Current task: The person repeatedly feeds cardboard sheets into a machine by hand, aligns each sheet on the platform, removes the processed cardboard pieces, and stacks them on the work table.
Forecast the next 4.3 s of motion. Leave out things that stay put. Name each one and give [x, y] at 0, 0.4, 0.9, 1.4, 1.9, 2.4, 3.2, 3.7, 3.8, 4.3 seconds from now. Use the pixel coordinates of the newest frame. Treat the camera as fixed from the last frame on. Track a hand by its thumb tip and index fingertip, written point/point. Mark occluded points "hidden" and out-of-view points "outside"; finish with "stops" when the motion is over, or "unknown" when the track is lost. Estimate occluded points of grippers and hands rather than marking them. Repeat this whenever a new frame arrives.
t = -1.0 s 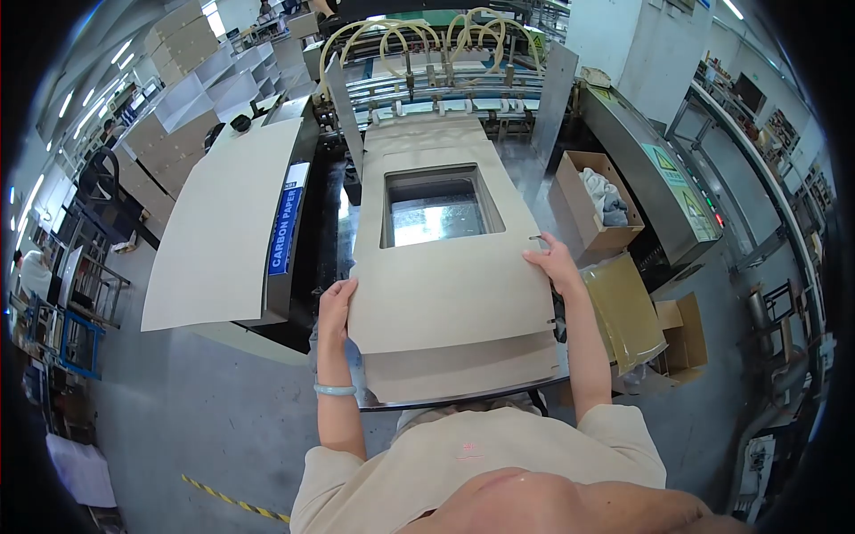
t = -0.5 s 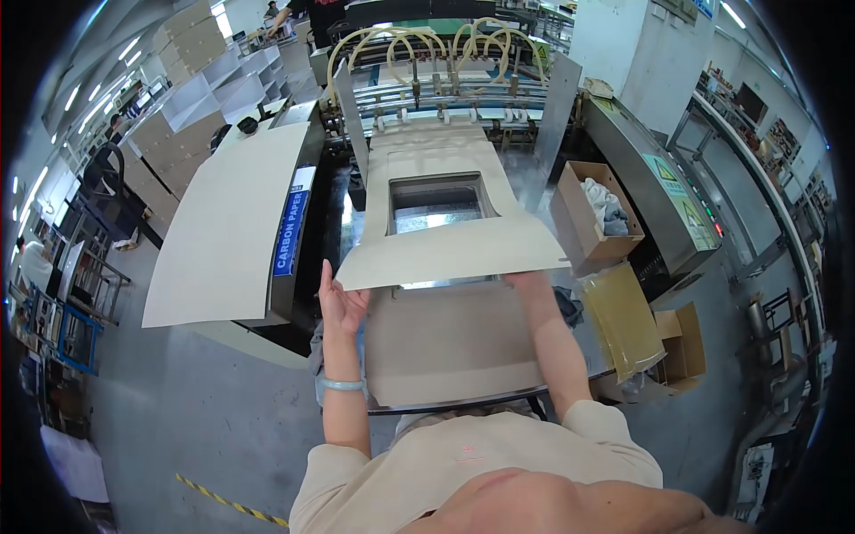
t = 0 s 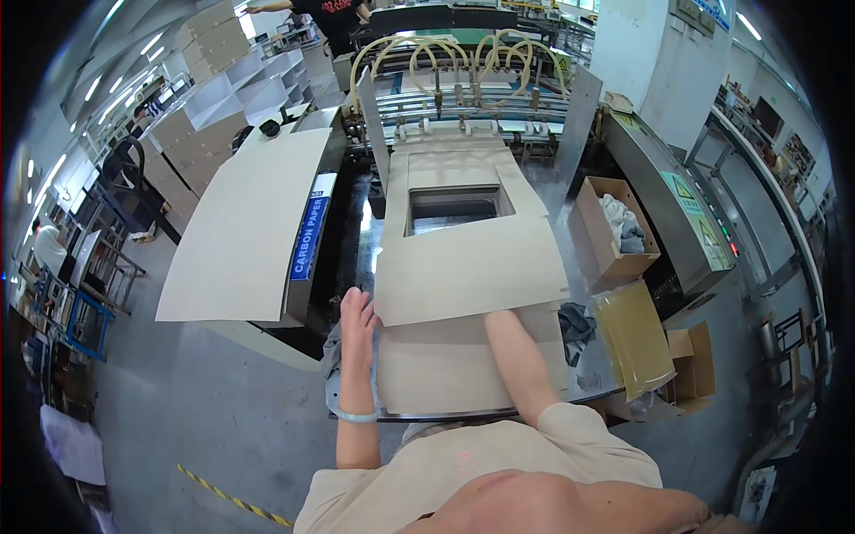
cardboard sheet with window cutout: [464, 227] [461, 222] [455, 209] [455, 199] [455, 190] [458, 181] [443, 169] hidden hidden hidden
plain cardboard sheet: [243, 224] [243, 224] [243, 224] [243, 224] [249, 224] [250, 227] [288, 276] [377, 279] [391, 289] [448, 252]
left hand: [349, 295]/[362, 289] [369, 328]/[360, 316] [293, 323]/[275, 309] [278, 333]/[256, 302] [259, 329]/[260, 306] [248, 327]/[252, 312] [353, 372]/[353, 361] [253, 367]/[247, 357] [271, 356]/[284, 347] [381, 316]/[381, 313]
right hand: [503, 249]/[482, 232] [494, 243]/[473, 227] [478, 235]/[456, 228] [473, 238]/[457, 229] [458, 242]/[449, 234] [457, 242]/[450, 226] [393, 270]/[380, 270] [484, 252]/[501, 249] [505, 241]/[526, 237] [557, 207]/[565, 200]

